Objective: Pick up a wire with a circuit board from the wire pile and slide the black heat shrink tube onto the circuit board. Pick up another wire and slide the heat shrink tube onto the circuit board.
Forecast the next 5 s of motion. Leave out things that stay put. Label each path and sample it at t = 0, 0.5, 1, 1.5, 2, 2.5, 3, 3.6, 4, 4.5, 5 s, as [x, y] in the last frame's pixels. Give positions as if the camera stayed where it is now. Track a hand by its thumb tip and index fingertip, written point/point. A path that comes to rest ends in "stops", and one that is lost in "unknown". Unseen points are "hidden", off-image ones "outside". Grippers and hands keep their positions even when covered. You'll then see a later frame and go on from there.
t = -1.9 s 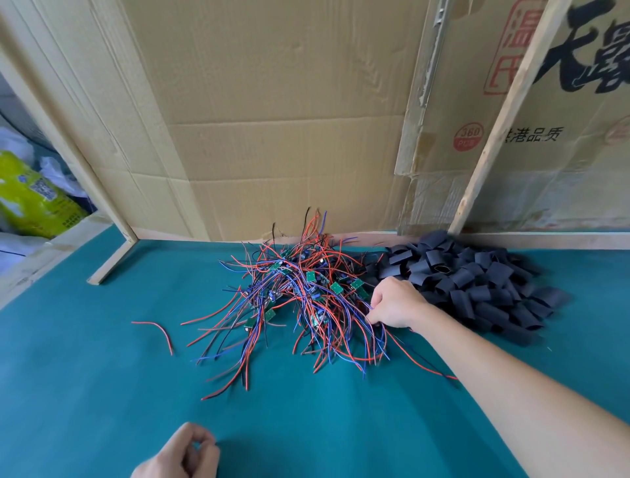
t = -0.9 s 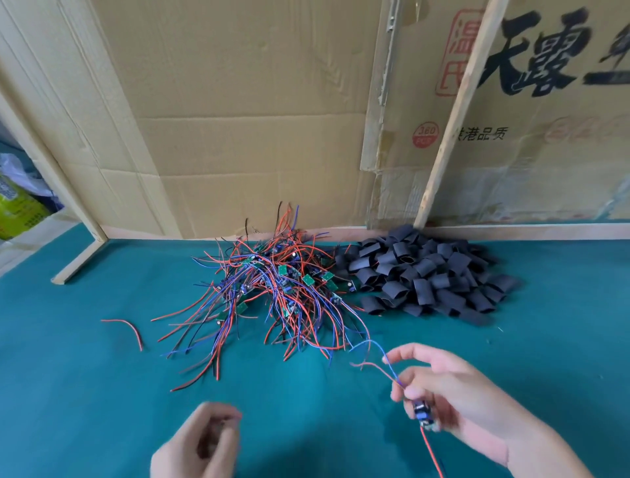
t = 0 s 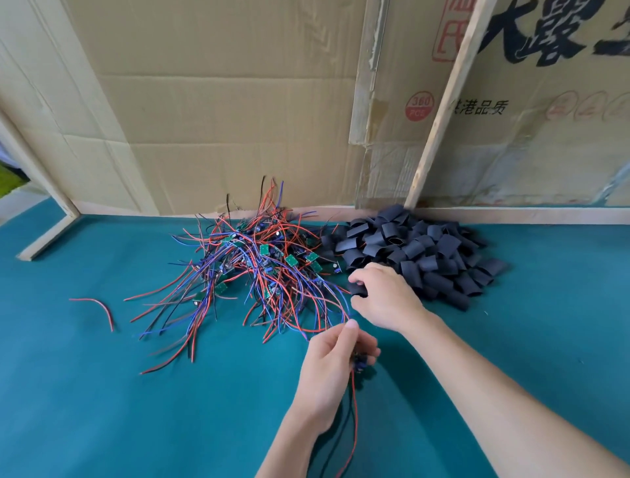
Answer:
small circuit board with colored wires: [359, 363] [378, 359] [387, 371] [393, 379] [379, 374] [361, 375] [379, 363] [399, 341] [399, 325] [505, 381] [461, 349]
black heat shrink tube: [357, 289] [382, 326] [435, 306] [457, 301] [440, 313] [410, 318] [405, 322] [415, 316] [404, 321] [504, 376] hidden
left hand: [351, 324]/[375, 349] [367, 321]/[382, 318] [389, 341]/[405, 335] [404, 363]/[421, 374] [395, 348]/[410, 361] [382, 326]/[383, 323] [383, 310]/[394, 330] [393, 345]/[399, 340] [387, 337]/[384, 337] [388, 348]/[395, 349] [386, 349]/[397, 350]
right hand: [358, 296]/[350, 284] [383, 334]/[391, 334] [425, 326]/[432, 291] [457, 303]/[453, 289] [435, 322]/[430, 296] [404, 330]/[411, 305] [391, 339]/[397, 320] [406, 334]/[407, 307] [392, 335]/[393, 302] [483, 369]/[471, 349] [327, 292]/[332, 294]

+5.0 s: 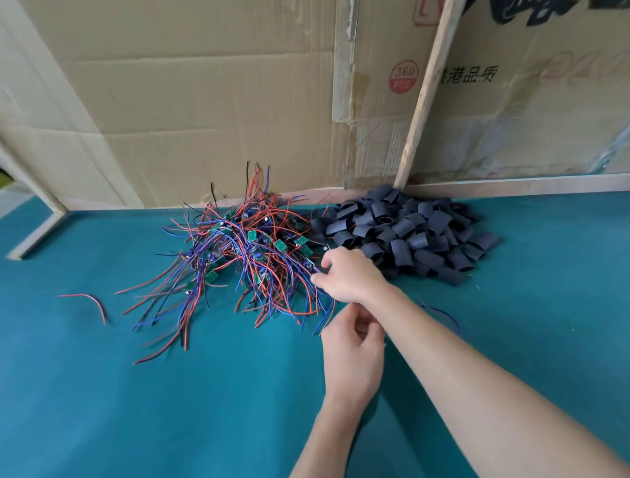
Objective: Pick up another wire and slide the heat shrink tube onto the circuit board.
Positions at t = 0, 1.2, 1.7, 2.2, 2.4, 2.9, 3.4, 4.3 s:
small circuit board with colored wires: [319, 269] [374, 371] [372, 366] [388, 365] [393, 369] [397, 368] [388, 333] [407, 318]
black heat shrink tube: hidden [390, 263] [372, 277] [375, 300] [418, 281] [450, 270] [388, 297] [411, 298]
left hand: [375, 326]/[385, 326] [357, 308]/[370, 304] [350, 307]/[359, 300] [366, 320]/[376, 298] [369, 313]/[374, 290] [370, 313]/[380, 297] [376, 325]/[383, 300] [383, 328]/[387, 324]
right hand: [316, 274]/[322, 276] [385, 255]/[386, 242] [378, 289]/[385, 284] [367, 316]/[387, 324] [407, 281]/[423, 258] [452, 264]/[458, 269] [378, 303]/[384, 293] [399, 295]/[405, 292]

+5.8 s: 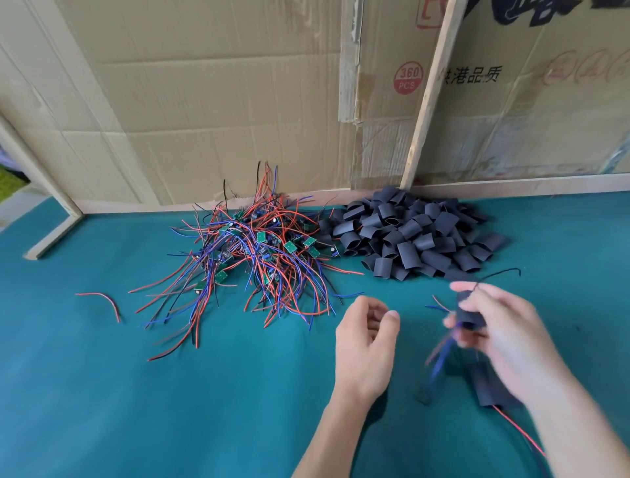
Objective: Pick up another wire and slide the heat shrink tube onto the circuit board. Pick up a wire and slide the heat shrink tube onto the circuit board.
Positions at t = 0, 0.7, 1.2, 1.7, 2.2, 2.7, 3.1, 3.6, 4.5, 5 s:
small circuit board with colored wires: [470, 315] [497, 348] stops
black heat shrink tube: [470, 310] hidden hidden [498, 345] stops
small circuit board with colored wires: [309, 241] [308, 243] [333, 237] [353, 269] [405, 273] [389, 316] [381, 309] [382, 309] [368, 315] [380, 315]
black heat shrink tube: hidden hidden hidden hidden hidden hidden hidden hidden [399, 268] [413, 291]
left hand: [393, 312]/[391, 319] [390, 316]/[386, 320] [383, 324]/[386, 321] [383, 324]/[387, 320] [370, 304]/[385, 317] [379, 309]/[392, 316] [373, 311]/[385, 305] [383, 315]/[382, 313] [370, 321]/[379, 312] [384, 323]/[386, 310]
right hand: [464, 307]/[449, 292] [319, 253]/[299, 235] [343, 232]/[335, 233] [357, 276]/[344, 267] [388, 286]/[395, 271] [384, 330]/[374, 317] [384, 304]/[381, 295] [386, 287]/[379, 288] [384, 271]/[398, 278] [400, 300]/[396, 297]

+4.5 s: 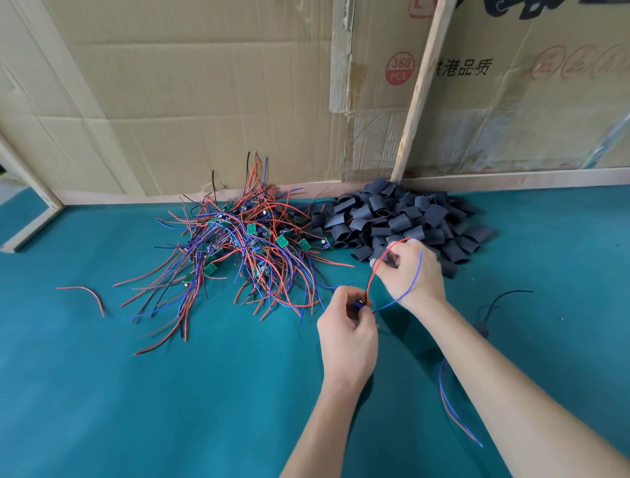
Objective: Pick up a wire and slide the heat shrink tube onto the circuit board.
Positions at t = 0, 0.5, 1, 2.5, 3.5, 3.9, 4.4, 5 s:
small circuit board with colored wires: [359, 306] [371, 305] [374, 310] [374, 358] [377, 377] [377, 381] [376, 375] [390, 349]
black heat shrink tube: [390, 259] [404, 282] [405, 281] [392, 305] [423, 283] [419, 274] [414, 282] [414, 287]
left hand: [361, 312]/[370, 303] [375, 313]/[377, 301] [377, 320]/[383, 304] [368, 315]/[379, 310] [385, 321]/[392, 329] [383, 323]/[393, 333] [388, 327]/[392, 336] [398, 322]/[394, 316]
right hand: [375, 263]/[388, 270] [391, 290]/[387, 288] [394, 290]/[388, 286] [377, 316]/[396, 328] [434, 254]/[430, 277] [424, 277]/[428, 264] [416, 282]/[415, 269] [411, 284]/[418, 279]

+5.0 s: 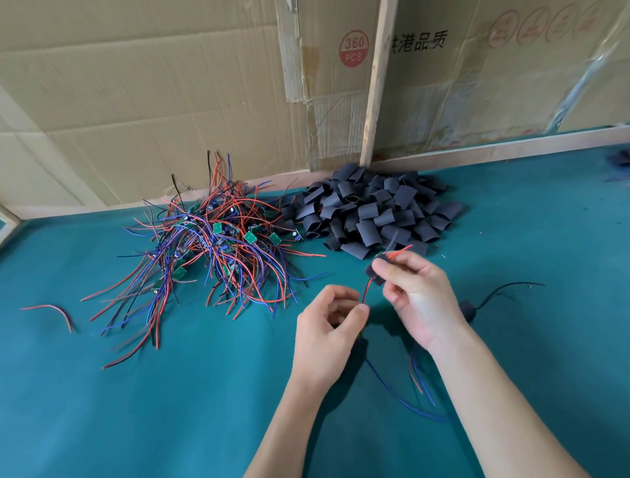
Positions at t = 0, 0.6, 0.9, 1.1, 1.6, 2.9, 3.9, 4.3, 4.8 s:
small circuit board with colored wires: [358, 335] [353, 300] [358, 305] [364, 306] [410, 289] [445, 298] stops
black heat shrink tube: [379, 270] [362, 286] [362, 291] [364, 297] [405, 288] hidden hidden [444, 298] [444, 298]
small circuit board with colored wires: hidden hidden hidden hidden hidden [332, 270] [328, 308] [329, 313] [319, 320]
left hand: [365, 307]/[362, 301] [356, 310]/[360, 293] [357, 314]/[365, 295] [352, 311]/[362, 294] [373, 309]/[369, 305] [332, 281]/[345, 288] [337, 290]/[350, 297] [332, 299]/[353, 298] [323, 296]/[342, 300]
right hand: [376, 268]/[383, 262] [357, 283]/[363, 281] [344, 283]/[359, 284] [348, 276]/[364, 288] [381, 276]/[395, 282] [391, 324]/[393, 332] [367, 333]/[366, 333] [335, 266]/[339, 256] [338, 295]/[338, 278]

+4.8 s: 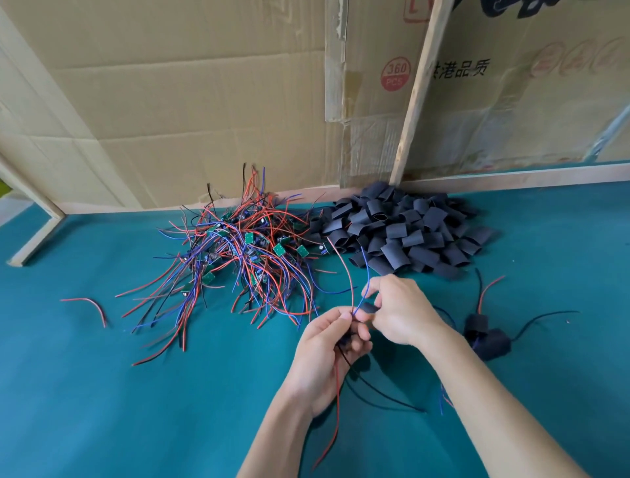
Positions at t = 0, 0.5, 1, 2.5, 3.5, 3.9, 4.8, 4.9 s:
small circuit board with colored wires: [345, 338] [362, 349] [372, 357] [352, 355] [348, 338] [357, 319] [363, 317] [364, 317]
black heat shrink tube: [368, 306] [429, 263] [422, 259] [423, 272] [357, 314] [380, 295] [365, 314] [366, 314]
left hand: [350, 314]/[370, 320] [366, 328]/[383, 343] [379, 337]/[389, 358] [366, 336]/[359, 360] [346, 349]/[360, 321] [357, 330]/[358, 318] [358, 330]/[346, 321] [363, 331]/[345, 322]
right hand: [363, 314]/[363, 296] [436, 253]/[433, 261] [429, 249]/[427, 258] [427, 262]/[408, 259] [355, 317]/[352, 300] [379, 294]/[378, 285] [372, 322]/[357, 298] [372, 324]/[356, 300]

